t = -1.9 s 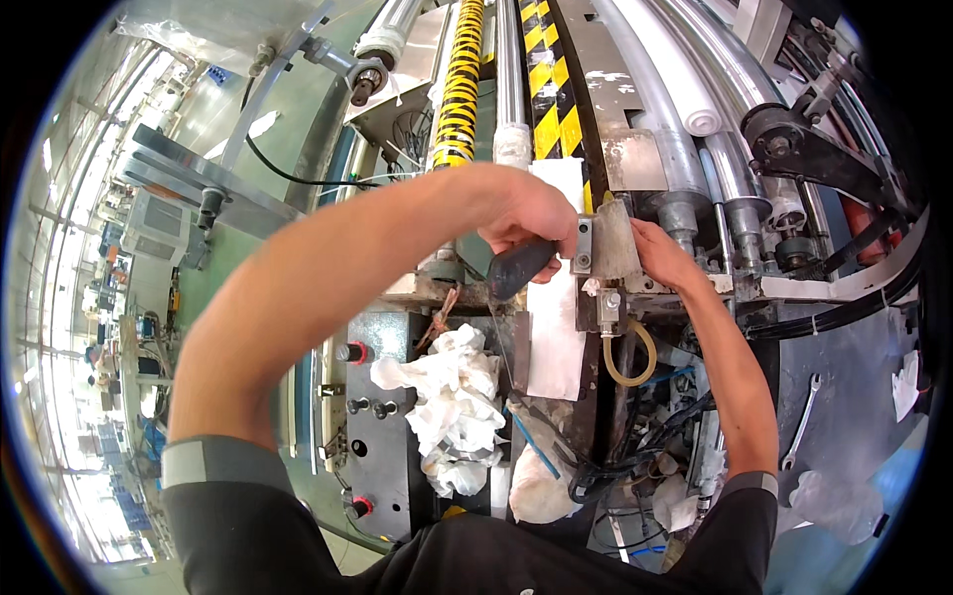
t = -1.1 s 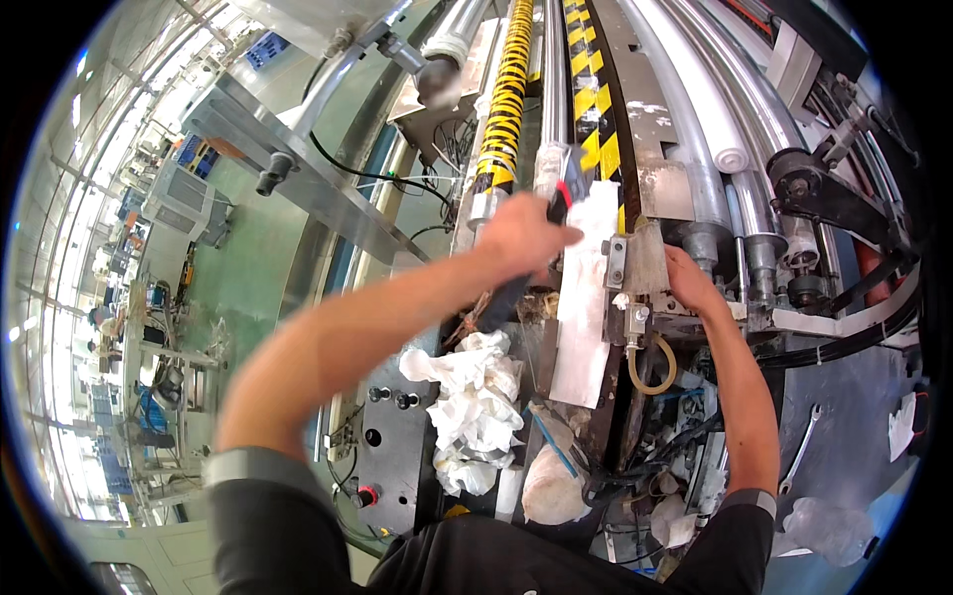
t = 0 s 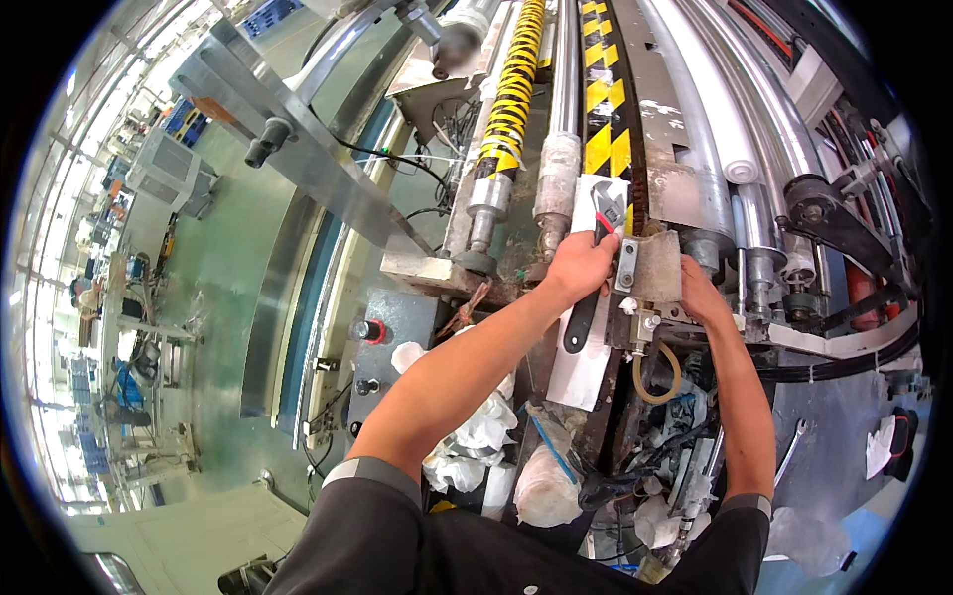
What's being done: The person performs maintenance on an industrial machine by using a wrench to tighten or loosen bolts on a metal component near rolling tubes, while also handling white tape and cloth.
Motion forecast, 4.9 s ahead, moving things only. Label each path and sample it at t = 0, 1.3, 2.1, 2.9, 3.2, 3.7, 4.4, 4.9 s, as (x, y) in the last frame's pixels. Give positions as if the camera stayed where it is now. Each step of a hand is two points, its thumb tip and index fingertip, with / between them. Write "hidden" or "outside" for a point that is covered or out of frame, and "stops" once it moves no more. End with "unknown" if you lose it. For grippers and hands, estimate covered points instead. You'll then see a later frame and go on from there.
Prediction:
adjustable wrench with black and red handle: (594, 265) (555, 275) (547, 279) (554, 285) (531, 306) (573, 318) (590, 331) (590, 329)
silver combination spanner: (786, 457) (749, 418) (693, 260) hidden hidden hidden hidden hidden
left hand: (619, 237)/(613, 261) (589, 226)/(590, 245) (582, 225)/(593, 237) (585, 235)/(593, 253) (566, 284)/(548, 295) (593, 308)/(566, 316) (605, 318)/(594, 327) (606, 317)/(597, 327)
right hand: (661, 255)/(645, 262) (739, 426)/(729, 429) (666, 264)/(654, 272) (655, 301)/(651, 319) (662, 294)/(654, 306) (669, 293)/(663, 306) (673, 295)/(664, 301) (672, 297)/(662, 298)

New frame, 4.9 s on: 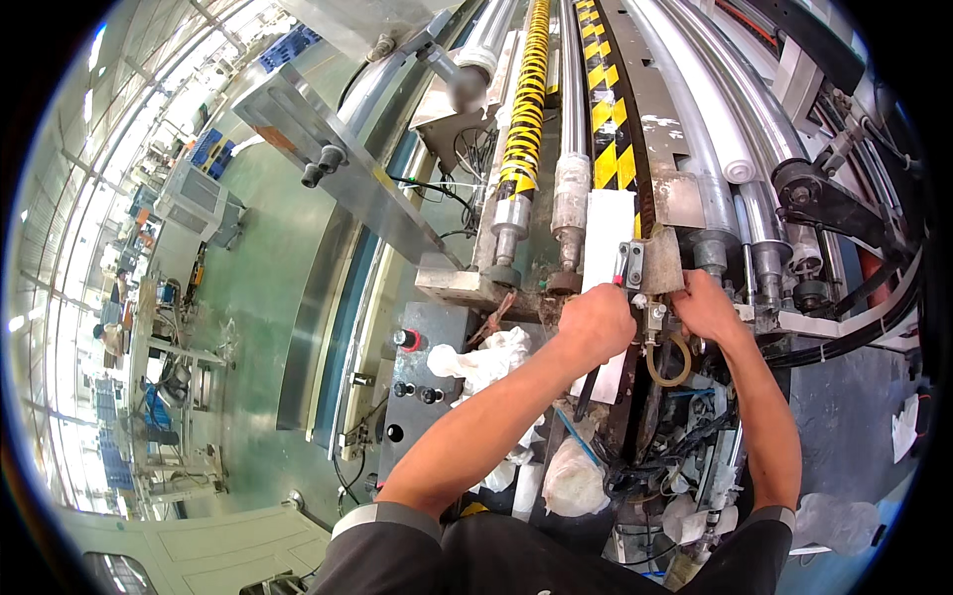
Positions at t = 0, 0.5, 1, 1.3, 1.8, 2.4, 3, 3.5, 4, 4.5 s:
adjustable wrench with black and red handle: (603, 327) (597, 318) (566, 318) (562, 314) (566, 315) (567, 315) (568, 317) (569, 312) (570, 314) (558, 252)
silver combination spanner: hidden hidden (679, 278) (687, 265) (683, 253) (652, 220) (666, 265) (641, 281) (653, 330) hidden
left hand: (617, 315)/(609, 325) (612, 305)/(605, 322) (598, 290)/(582, 304) (596, 289)/(581, 303) (600, 290)/(585, 304) (598, 294)/(585, 304) (601, 292)/(588, 305) (598, 289)/(586, 301) (597, 292)/(587, 303) (611, 266)/(594, 279)
right hand: (677, 292)/(669, 295) (670, 295)/(663, 300) (661, 274)/(656, 280) (668, 270)/(666, 271) (667, 262)/(661, 264) (659, 248)/(643, 261) (664, 274)/(655, 279) (637, 260)/(632, 273) (649, 297)/(651, 297) (654, 301)/(657, 299)

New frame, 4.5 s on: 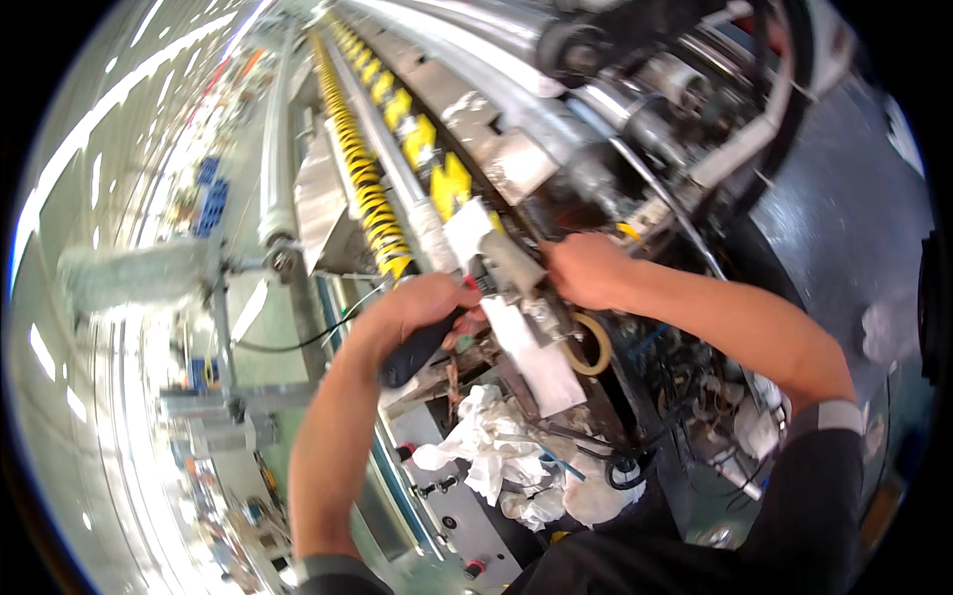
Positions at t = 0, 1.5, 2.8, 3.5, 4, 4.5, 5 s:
adjustable wrench with black and red handle: (435, 324) (525, 339) (424, 290) (510, 339) (518, 325) (435, 293) (425, 284)
left hand: (487, 295)/(485, 315) (526, 330)/(514, 328) (455, 277)/(447, 292) (519, 338)/(507, 340) (527, 333)/(514, 327) (479, 284)/(476, 303) (443, 257)/(439, 268)
right hand: (562, 277)/(567, 270) (571, 255)/(566, 245) stops

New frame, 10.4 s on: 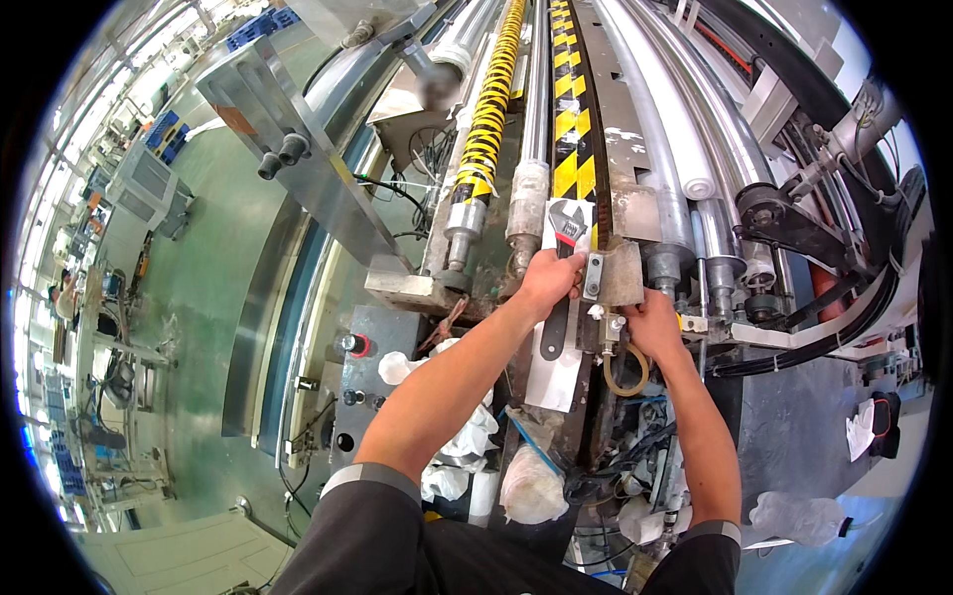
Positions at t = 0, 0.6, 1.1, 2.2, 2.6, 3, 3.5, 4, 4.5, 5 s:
adjustable wrench with black and red handle: (560, 278) (558, 277) (546, 269) (372, 438) (366, 452) (441, 413) (478, 411) (494, 411) hidden hidden
crumpled white cloth: (466, 428) (466, 428) (466, 428) (466, 428) (466, 428) (454, 394) (444, 390) (443, 389) (460, 408) (460, 408)
left hand: (584, 253)/(584, 265) (582, 252)/(581, 264) (563, 230)/(558, 249) (382, 442)/(367, 427) (385, 453)/(364, 431) (457, 406)/(460, 409) (485, 417)/(476, 397) (499, 449)/(478, 421) (566, 261)/(554, 277) (555, 245)/(562, 261)
right hand: (626, 302)/(623, 292) (626, 303)/(623, 295) (622, 301)/(621, 293) (628, 293)/(636, 293) (627, 293)/(637, 295) (625, 293)/(633, 292) (624, 295)/(627, 291) (625, 299)/(627, 296) (628, 304)/(627, 311) (642, 293)/(629, 309)

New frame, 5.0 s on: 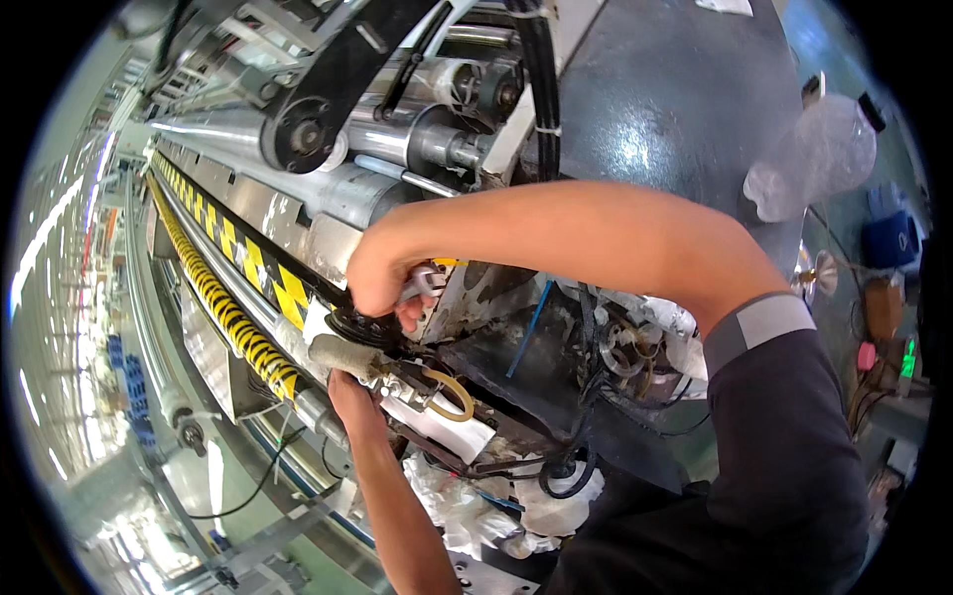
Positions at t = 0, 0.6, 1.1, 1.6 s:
silver combination spanner: (421, 284) (331, 279) (322, 290) (362, 313)
right hand: (392, 304)/(409, 319) (354, 290)/(356, 301) (347, 306)/(340, 311) (368, 319)/(381, 323)

